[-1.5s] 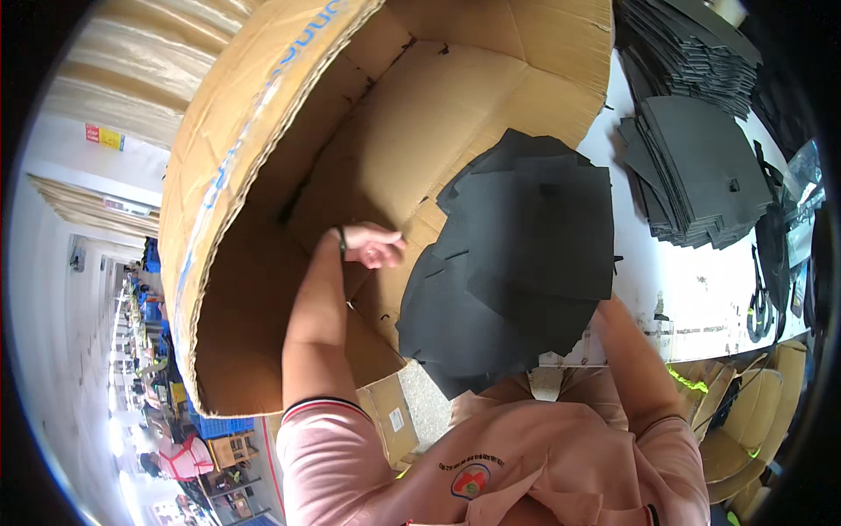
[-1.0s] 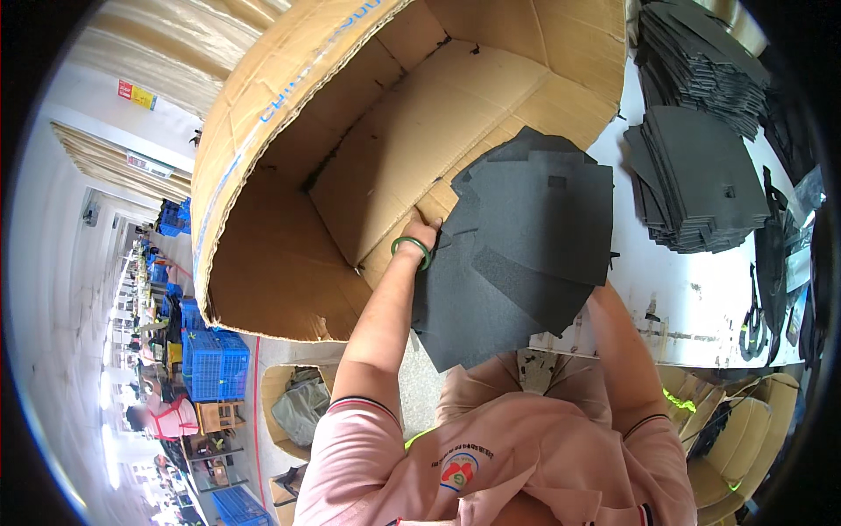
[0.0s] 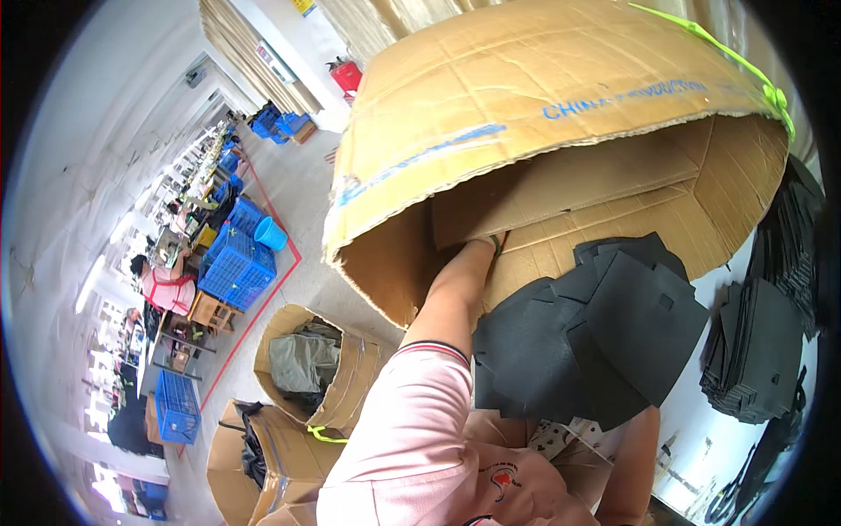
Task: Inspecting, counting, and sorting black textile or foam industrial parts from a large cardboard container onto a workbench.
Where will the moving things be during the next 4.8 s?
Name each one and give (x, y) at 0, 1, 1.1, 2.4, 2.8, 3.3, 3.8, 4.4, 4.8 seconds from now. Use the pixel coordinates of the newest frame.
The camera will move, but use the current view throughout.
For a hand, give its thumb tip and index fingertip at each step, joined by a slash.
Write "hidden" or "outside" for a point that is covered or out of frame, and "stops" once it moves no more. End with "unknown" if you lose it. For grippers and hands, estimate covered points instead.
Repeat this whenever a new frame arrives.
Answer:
large cardboard box: (552, 171) (571, 191) (571, 191) (514, 192) (512, 181) (448, 152) (274, 223) (246, 288) (293, 266)
left hand: (508, 223)/(491, 202) (591, 270)/(589, 238) (570, 330)/(576, 297) (331, 29)/(340, 21) (312, 24)/(317, 9) (243, 93)/(249, 70) (172, 274)/(170, 266) (254, 359)/(255, 356) (289, 324)/(287, 324)

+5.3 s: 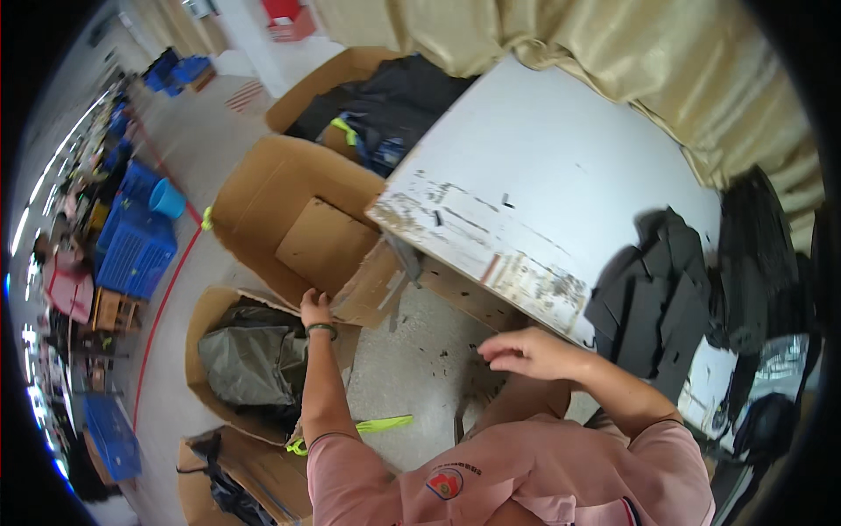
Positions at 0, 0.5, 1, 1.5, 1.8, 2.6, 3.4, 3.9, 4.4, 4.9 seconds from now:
large cardboard box: (305, 230) (351, 260) stops
loose pile of black foam sheets: (650, 302) (650, 302) (677, 310) (719, 308) stops
small bunch of black foam sheets: hidden hidden hidden (639, 317) (658, 321) (641, 303) (629, 268) (662, 310) (653, 282) (654, 247)
left hand: (320, 297)/(309, 293) (454, 276)/(453, 267) (608, 353)/(615, 312) (603, 309)/(598, 294) (611, 297)/(598, 281) (628, 293)/(620, 289) (614, 268)/(610, 252) (633, 303)/(631, 278) (643, 259)/(642, 248) (645, 205)/(636, 197)
right hand: (491, 367)/(480, 353) (577, 407)/(571, 388) (651, 370)/(677, 355) (646, 349)/(669, 331) (692, 354)/(694, 346) (668, 295)/(687, 278) (740, 337)/(744, 333) (690, 322)/(707, 306) (681, 328)/(682, 324) (673, 330)/(673, 324)

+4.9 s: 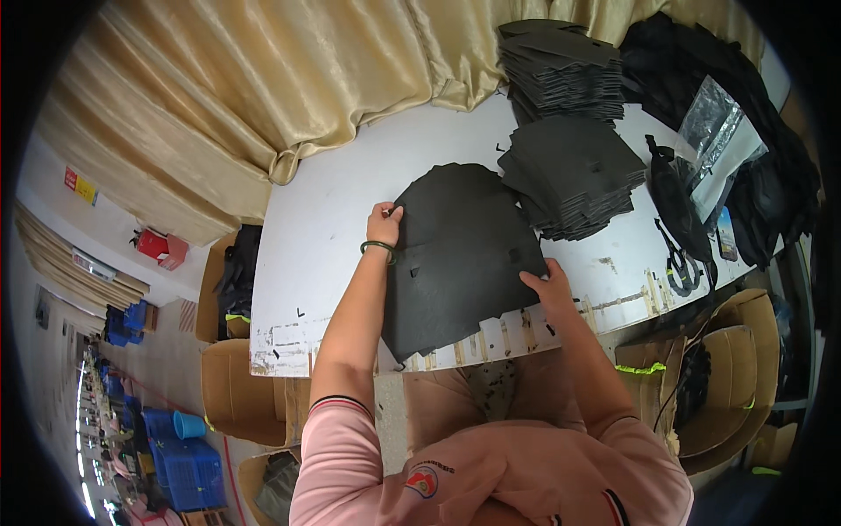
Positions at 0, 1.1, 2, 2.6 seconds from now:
small bunch of black foam sheets: (453, 224) (352, 151) (498, 288) (521, 307)
left hand: (405, 210)/(400, 208) (313, 177)/(314, 167) (449, 344)/(441, 307) (498, 341)/(497, 292)
right hand: (525, 276)/(532, 265) (534, 300)/(538, 275) (541, 297)/(583, 244) (545, 323)/(562, 264)

